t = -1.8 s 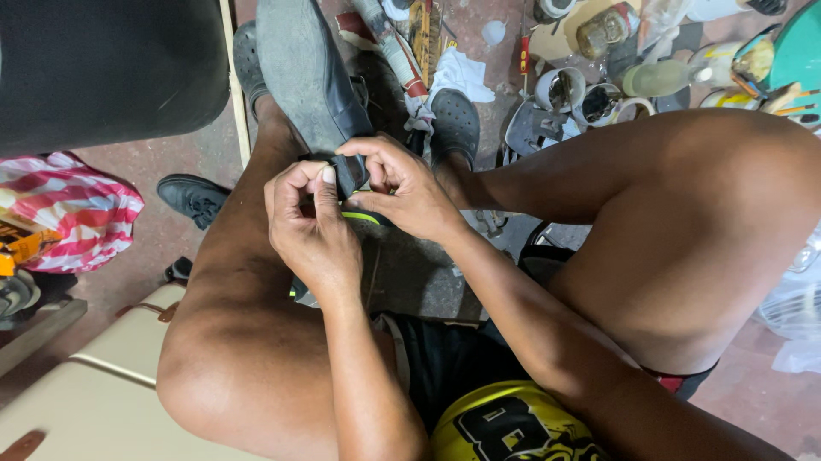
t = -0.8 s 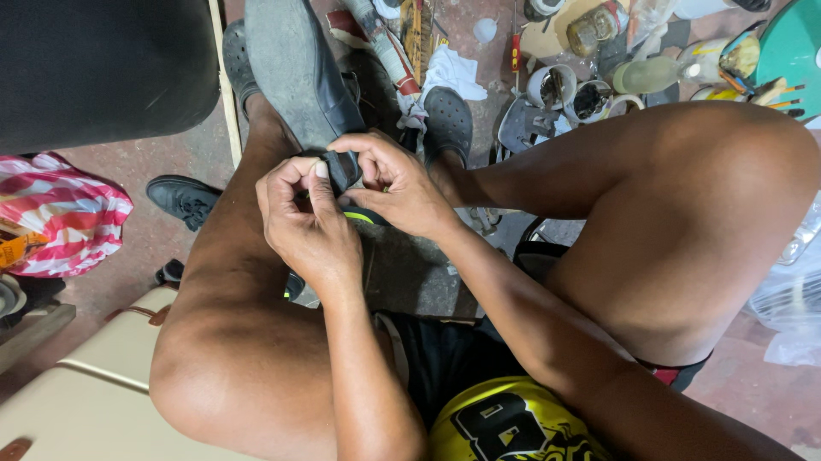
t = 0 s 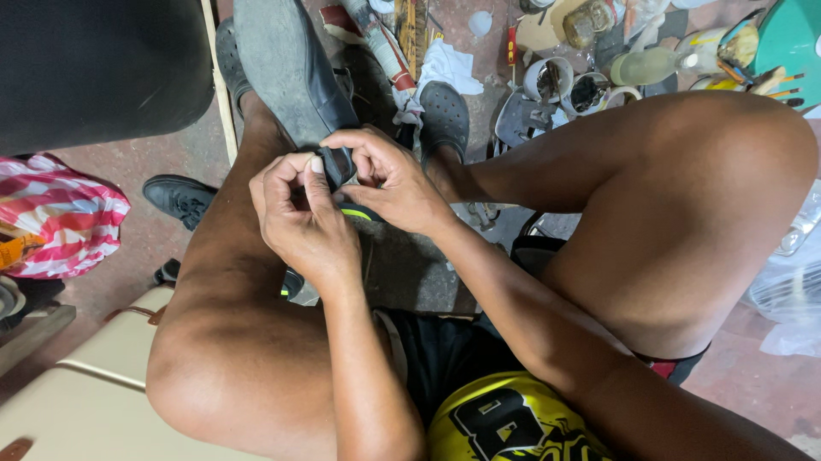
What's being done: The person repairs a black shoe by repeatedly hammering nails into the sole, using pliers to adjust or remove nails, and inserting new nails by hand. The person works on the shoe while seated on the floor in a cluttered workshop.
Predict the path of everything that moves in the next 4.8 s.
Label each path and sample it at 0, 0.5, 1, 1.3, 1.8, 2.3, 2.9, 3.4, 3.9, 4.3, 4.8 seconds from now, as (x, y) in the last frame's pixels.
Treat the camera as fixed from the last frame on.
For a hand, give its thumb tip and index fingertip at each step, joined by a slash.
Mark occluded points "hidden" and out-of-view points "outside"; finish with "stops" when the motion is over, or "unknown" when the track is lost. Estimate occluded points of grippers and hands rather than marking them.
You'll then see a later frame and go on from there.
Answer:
black leather heeled shoe: (290, 77) (291, 76) (298, 77) (298, 91) (340, 108) (325, 90) (312, 82) (292, 97) (282, 92) (280, 92) (269, 97)
cobbler's hammer with metal shaft and wooden grip: hidden hidden hidden hidden (598, 266) (563, 249) (628, 231) (545, 218) (402, 199) (411, 202) (419, 187)
left hand: (311, 160)/(309, 160) (316, 156)/(311, 153) (331, 157)/(323, 152) (325, 160)/(318, 155) (339, 160)/(342, 148) (330, 156)/(328, 145) (342, 161)/(336, 160) (337, 171)/(327, 165) (332, 168)/(322, 160) (330, 168)/(320, 164) (338, 176)/(283, 151)
right hand: (342, 196)/(327, 144) (344, 191)/(330, 142) (351, 190)/(332, 135) (447, 196)/(475, 90) (626, 213)/(641, 201) (572, 260)/(588, 240) (613, 247)/(623, 236) (534, 281)/(522, 215) (437, 244)/(440, 197) (441, 251)/(447, 202) (447, 249)/(452, 197)

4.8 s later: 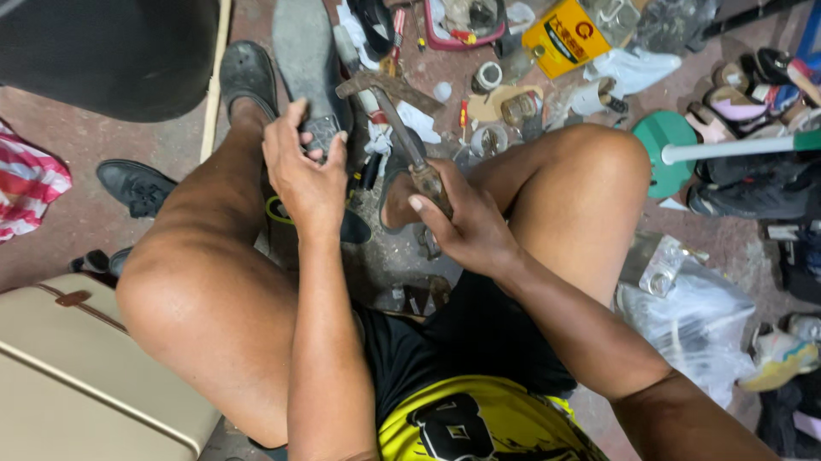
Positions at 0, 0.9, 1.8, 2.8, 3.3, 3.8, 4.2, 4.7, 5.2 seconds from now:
black leather heeled shoe: (308, 61) (311, 70) (315, 71) (298, 72) (333, 64) (373, 58) (426, 52) (477, 84) (521, 117)
cobbler's hammer with metal shaft and wooden grip: (408, 143) (398, 158) (392, 168) (553, 265) (485, 307) (490, 320) hidden hidden hidden
left hand: (340, 141)/(305, 104) (347, 140)/(303, 122) (349, 138)/(307, 118) (328, 128)/(272, 106) (338, 62)/(310, 68) unknown
right hand: (418, 202)/(428, 166) (411, 216)/(422, 176) (404, 210)/(414, 175) (552, 278)/(550, 256) (478, 313)/(477, 303) (535, 263)/(550, 259) (546, 272)/(557, 278) (538, 276)/(538, 273) (724, 331)/(662, 309)

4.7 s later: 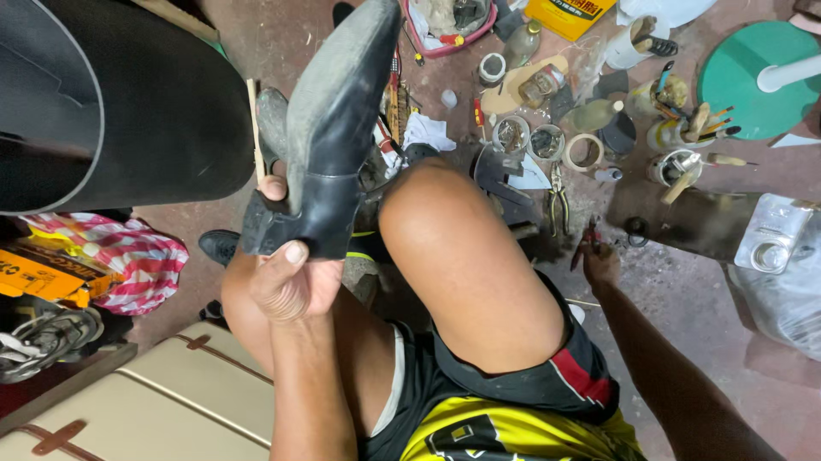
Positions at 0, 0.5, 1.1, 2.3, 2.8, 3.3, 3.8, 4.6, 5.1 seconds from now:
black leather heeled shoe: (327, 134) (356, 160) (399, 203) (378, 201) (253, 171) (181, 30) (265, 65) (272, 114) (282, 146)
red-handled pliers: (590, 241) (673, 399) outside (335, 447) (581, 266) (568, 262) (556, 256) (623, 245) (610, 243)
left hand: (302, 250)/(276, 193) (367, 300)/(310, 252) (387, 333)/(341, 297) (365, 325)/(316, 284) (291, 266)/(233, 234) (172, 50)/(160, 39) (249, 41)/(241, 44) (264, 130)/(245, 122) (296, 163)/(262, 153)
right hand: (582, 240)/(583, 236) (669, 313)/(601, 296) (429, 407)/(421, 429) (350, 388)/(377, 416) (566, 264)/(528, 262) (566, 239)/(549, 255) (551, 244)/(539, 257) (608, 236)/(602, 256) (574, 243)/(578, 238)

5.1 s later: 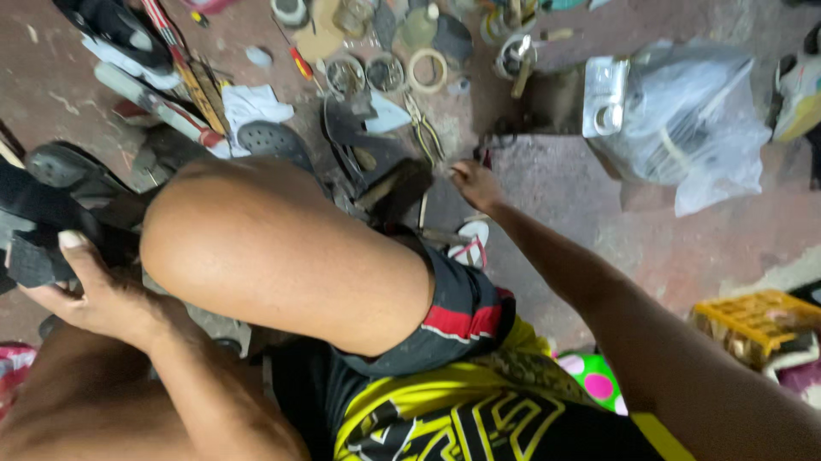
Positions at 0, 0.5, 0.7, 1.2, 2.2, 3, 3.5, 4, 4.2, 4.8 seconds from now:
black leather heeled shoe: (45, 224) outside outside outside outside outside (22, 174) (48, 169) (63, 171) (0, 225)
left hand: (73, 237)/(25, 242) (8, 276)/(5, 269) outside outside (81, 285)/(33, 290) (102, 270)/(83, 260) (108, 243)/(102, 244) (126, 230)/(107, 221) (132, 233)/(104, 222) (110, 232)/(22, 265)
right hand: (450, 171)/(453, 164) (394, 205)/(395, 198) (391, 184)/(388, 180) outside outside (102, 227)/(96, 234) (154, 203)/(146, 200) (150, 198)/(154, 199) (168, 192)/(157, 193) (142, 73)/(117, 52)

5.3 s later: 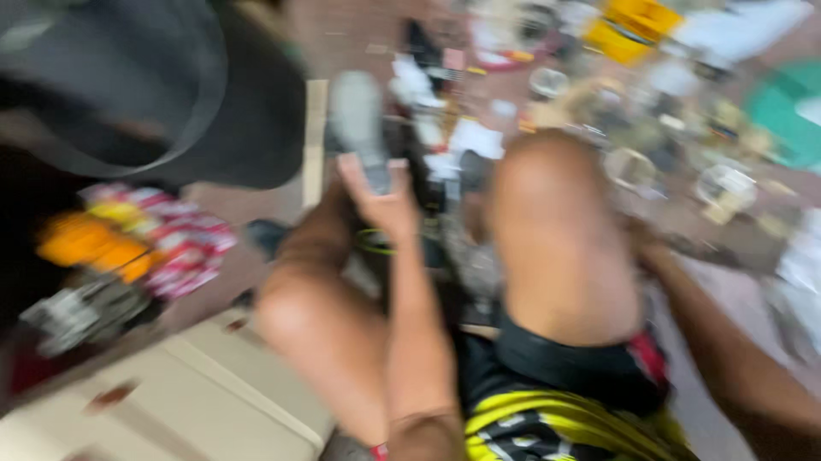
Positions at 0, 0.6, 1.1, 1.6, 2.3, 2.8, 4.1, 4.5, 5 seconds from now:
black leather heeled shoe: (361, 125) (410, 130) (417, 116) (363, 112) (358, 115) (356, 112) (352, 120) (361, 117) (363, 109)
cobbler's hammer with metal shaft and wooden grip: hidden (564, 305) (568, 307) (573, 271) (595, 140) (430, 175) (695, 134) (581, 283) (574, 287)
left hand: (397, 159)/(351, 153) (415, 178)/(364, 160) (402, 187)/(346, 167) (396, 151)/(341, 138) (395, 147)/(339, 134) (394, 150)/(341, 134) (344, 164)/(338, 148) (350, 159)/(343, 150) (363, 153)/(360, 144)
right hand: (600, 225)/(596, 220) (574, 285)/(581, 289) (573, 321)/(578, 304) (572, 296)/(574, 293) (570, 226)/(575, 196) (446, 223)/(454, 193) (658, 198)/(663, 189) (589, 290)/(581, 291) (577, 270)/(587, 267)

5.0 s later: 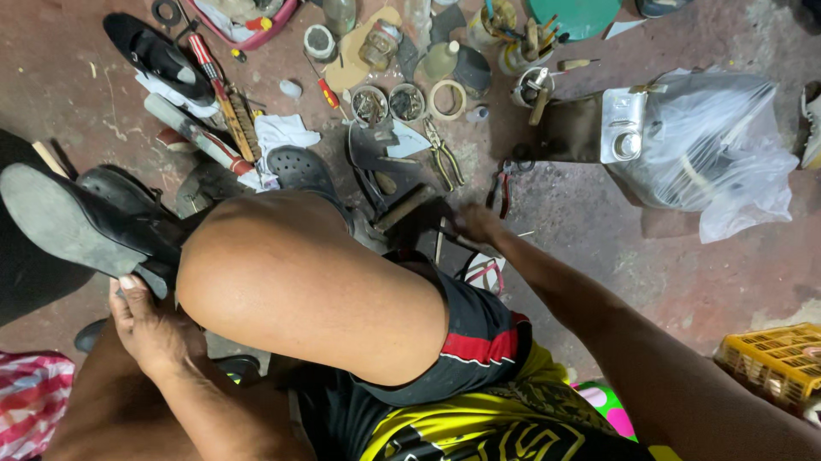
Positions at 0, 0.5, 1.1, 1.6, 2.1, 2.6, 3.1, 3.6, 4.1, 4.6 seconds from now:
black leather heeled shoe: (90, 230) (84, 228) (70, 231) (47, 220) (51, 221) (51, 221) (15, 201) outside outside outside
small nail: hidden hidden hidden hidden hidden hidden (360, 131) (324, 200) (196, 441) outside
left hand: (125, 282)/(123, 264) (84, 300)/(107, 263) (61, 304)/(97, 264) (143, 262)/(39, 261) (121, 268)/(60, 274) (112, 257)/(54, 273) (55, 221)/outside outside outside outside
right hand: (446, 225)/(454, 216) (361, 107)/(364, 102) (356, 90)/(363, 84) (354, 92)/(369, 81) (357, 99)/(358, 99) (370, 137)/(368, 141) (373, 137)/(375, 134) (331, 136)/(330, 142) (208, 434)/(203, 428) outside

